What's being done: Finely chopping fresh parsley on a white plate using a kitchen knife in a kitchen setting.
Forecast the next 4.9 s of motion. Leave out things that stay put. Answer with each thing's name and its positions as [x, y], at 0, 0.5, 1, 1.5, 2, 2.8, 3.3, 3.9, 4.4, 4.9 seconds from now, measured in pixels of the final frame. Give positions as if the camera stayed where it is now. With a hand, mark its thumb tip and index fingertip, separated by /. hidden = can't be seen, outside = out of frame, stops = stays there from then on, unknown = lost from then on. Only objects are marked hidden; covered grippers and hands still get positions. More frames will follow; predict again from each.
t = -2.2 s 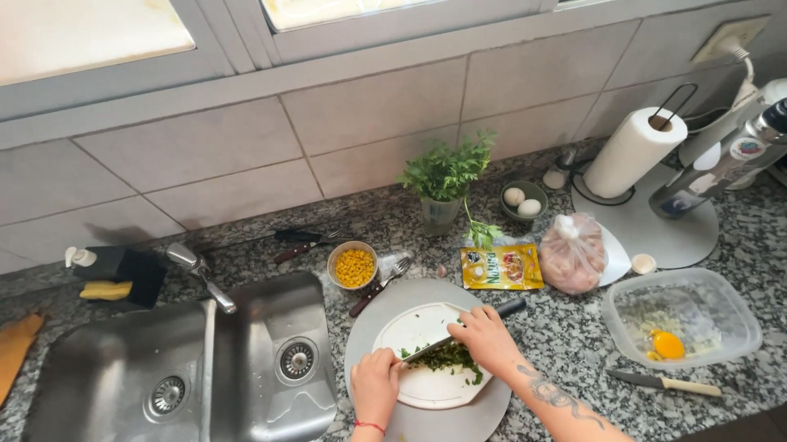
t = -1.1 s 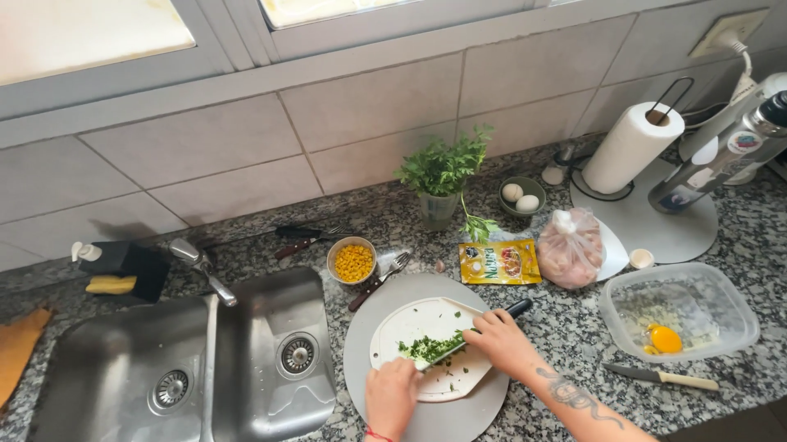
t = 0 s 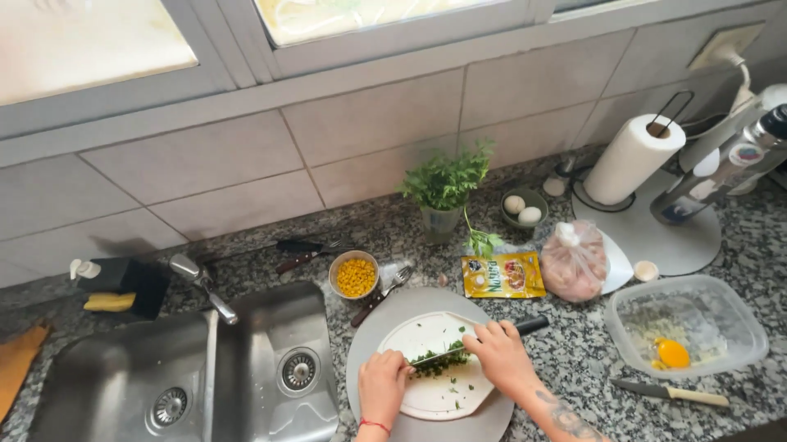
black-handled kitchen knife: [478, 343] [473, 336] [472, 333] [489, 329] [480, 354] [479, 354] [475, 354] [473, 344] [471, 342] [465, 340]
left hand: [411, 369]/[401, 374] [407, 365]/[396, 372] [404, 362]/[396, 368] [382, 352]/[380, 333] [404, 365]/[409, 338] [405, 381]/[400, 382] [403, 373]/[398, 378] [400, 372]/[393, 375] [402, 368]/[395, 372] [401, 366]/[394, 371]
right hand: [493, 344]/[474, 349] [495, 342]/[468, 341] [487, 337]/[466, 338] [500, 332]/[495, 338] [494, 359]/[477, 356] [495, 366]/[473, 360] [496, 359]/[468, 358] [489, 353]/[465, 351] [481, 344]/[462, 348] [480, 339]/[460, 341]

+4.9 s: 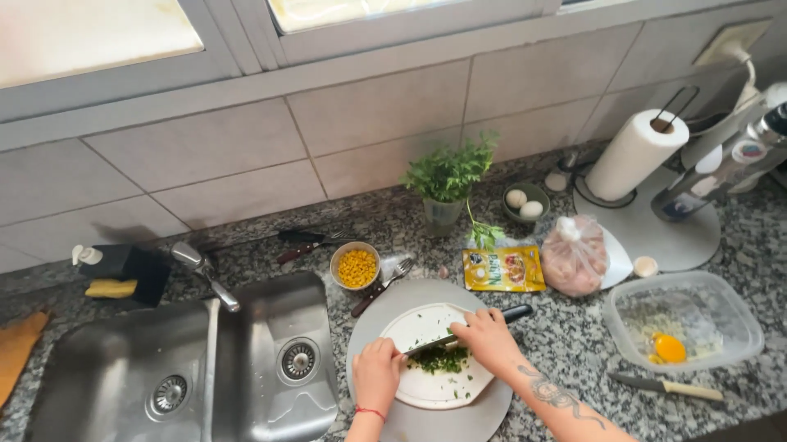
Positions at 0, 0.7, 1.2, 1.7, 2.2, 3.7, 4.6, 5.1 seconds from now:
black-handled kitchen knife: [466, 333] [480, 349] [478, 348] [471, 344] [470, 334] [476, 345] [483, 339] [474, 332]
left hand: [402, 357]/[395, 362] [420, 373]/[412, 382] [409, 365]/[402, 371] [403, 363]/[397, 372] [402, 362]/[396, 368] [411, 366]/[404, 366] [405, 363]/[401, 367] [401, 359]/[396, 363]
right hand: [481, 333]/[461, 334] [490, 350]/[478, 354] [485, 346]/[472, 346] [486, 342]/[465, 344] [479, 333]/[461, 337] [498, 350]/[474, 347] [494, 340]/[479, 346] [489, 337]/[467, 339]

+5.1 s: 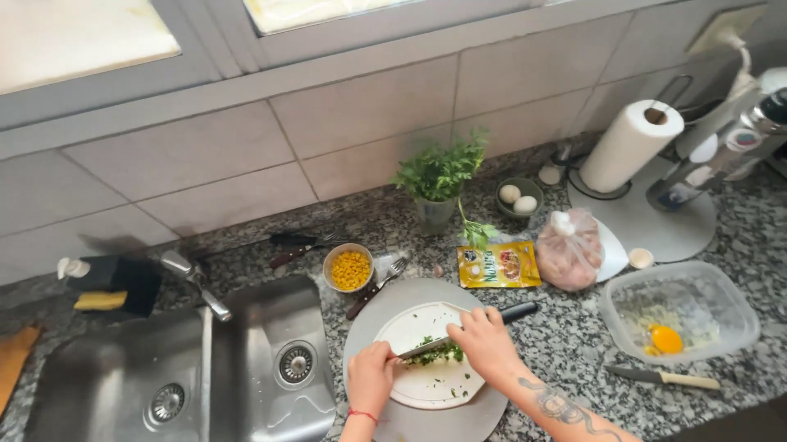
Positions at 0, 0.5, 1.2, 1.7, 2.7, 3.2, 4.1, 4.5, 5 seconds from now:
black-handled kitchen knife: [467, 331] [462, 330] [459, 331] [468, 341] [476, 345] [472, 334] [468, 334] [471, 349] [477, 355]
left hand: [395, 360]/[389, 365] [392, 360]/[386, 363] [391, 357]/[386, 362] [398, 359]/[393, 362] [401, 368]/[394, 369] [397, 363]/[391, 367] [398, 360]/[392, 365] [396, 369]/[396, 370] [403, 372]/[400, 380]
right hand: [482, 336]/[461, 339] [472, 332]/[450, 332] [474, 334]/[452, 332] [488, 345]/[463, 343] [490, 351]/[469, 350] [478, 340]/[461, 341] [489, 338]/[463, 336] [491, 353]/[467, 350] [497, 358]/[473, 356]

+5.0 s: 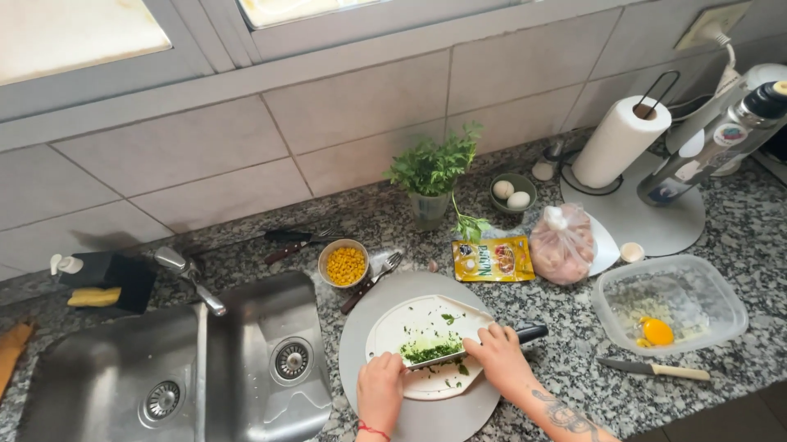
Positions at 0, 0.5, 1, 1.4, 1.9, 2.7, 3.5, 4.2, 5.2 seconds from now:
black-handled kitchen knife: [476, 350] [476, 340] [474, 340] [466, 340] [467, 336] [479, 345] [468, 328] [459, 330] [467, 336]
left hand: [402, 367]/[400, 375] [398, 369]/[396, 374] [396, 371]/[392, 372] [395, 358]/[389, 365] [396, 364]/[388, 368] [410, 378]/[411, 387] [398, 364]/[392, 368] [387, 357]/[385, 364] [405, 366]/[394, 369]
right hand: [496, 353]/[472, 351] [492, 343]/[473, 346] [490, 346]/[468, 344] [479, 340]/[463, 341] [467, 338]/[460, 336] [489, 345]/[482, 349] [488, 329]/[463, 333] [472, 329]/[454, 329] [488, 337]/[464, 336]

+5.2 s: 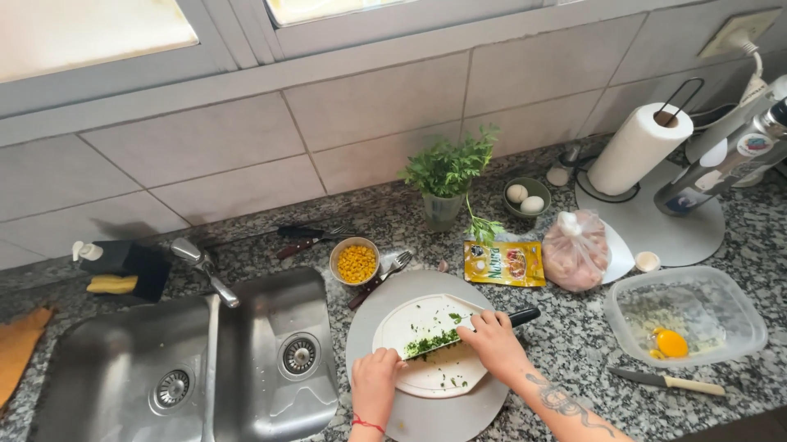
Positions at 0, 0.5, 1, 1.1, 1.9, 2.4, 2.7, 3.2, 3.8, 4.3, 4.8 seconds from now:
black-handled kitchen knife: [471, 336] [466, 326] [462, 326] [460, 320] [463, 322] [488, 314] [494, 323] [477, 347] [476, 341] [472, 332] [466, 332]
left hand: [409, 365]/[397, 368] [399, 359]/[391, 363] [395, 357]/[388, 361] [393, 359]/[386, 363] [395, 353]/[387, 358] [399, 317]/[398, 289] [413, 353]/[413, 353] [403, 363]/[400, 365] [400, 364]/[396, 368] [402, 354]/[394, 361] [401, 352]/[392, 358]
right hand: [493, 338]/[468, 337] [485, 327]/[460, 329] [480, 328]/[456, 330] [478, 323]/[456, 327] [478, 322]/[458, 328] [496, 321]/[485, 319] [503, 330]/[492, 319] [491, 349]/[472, 351] [476, 339]/[469, 346] [481, 335]/[463, 339] [474, 330]/[463, 337]

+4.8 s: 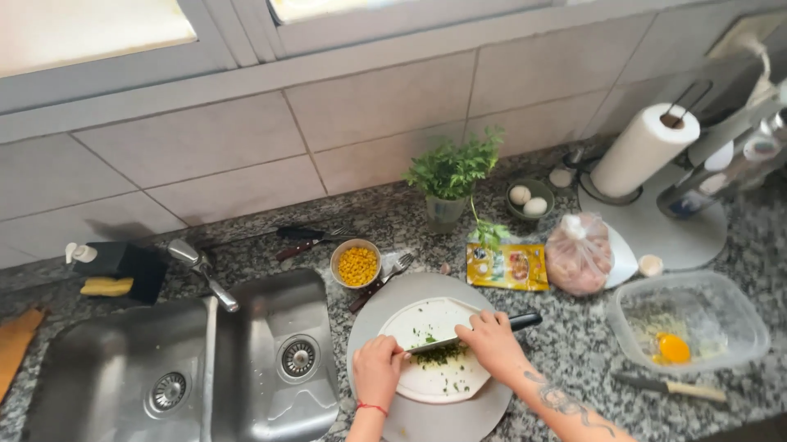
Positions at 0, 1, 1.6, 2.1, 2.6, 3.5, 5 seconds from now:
black-handled kitchen knife: [472, 335] [467, 328] [474, 337] [484, 350] [477, 345] [478, 335] [471, 328]
right hand: [479, 334]/[468, 341] [486, 331]/[461, 331] [496, 341]/[470, 340] [501, 359]/[477, 356] [487, 346]/[472, 349] [494, 338]/[472, 340] [477, 329]/[465, 332]

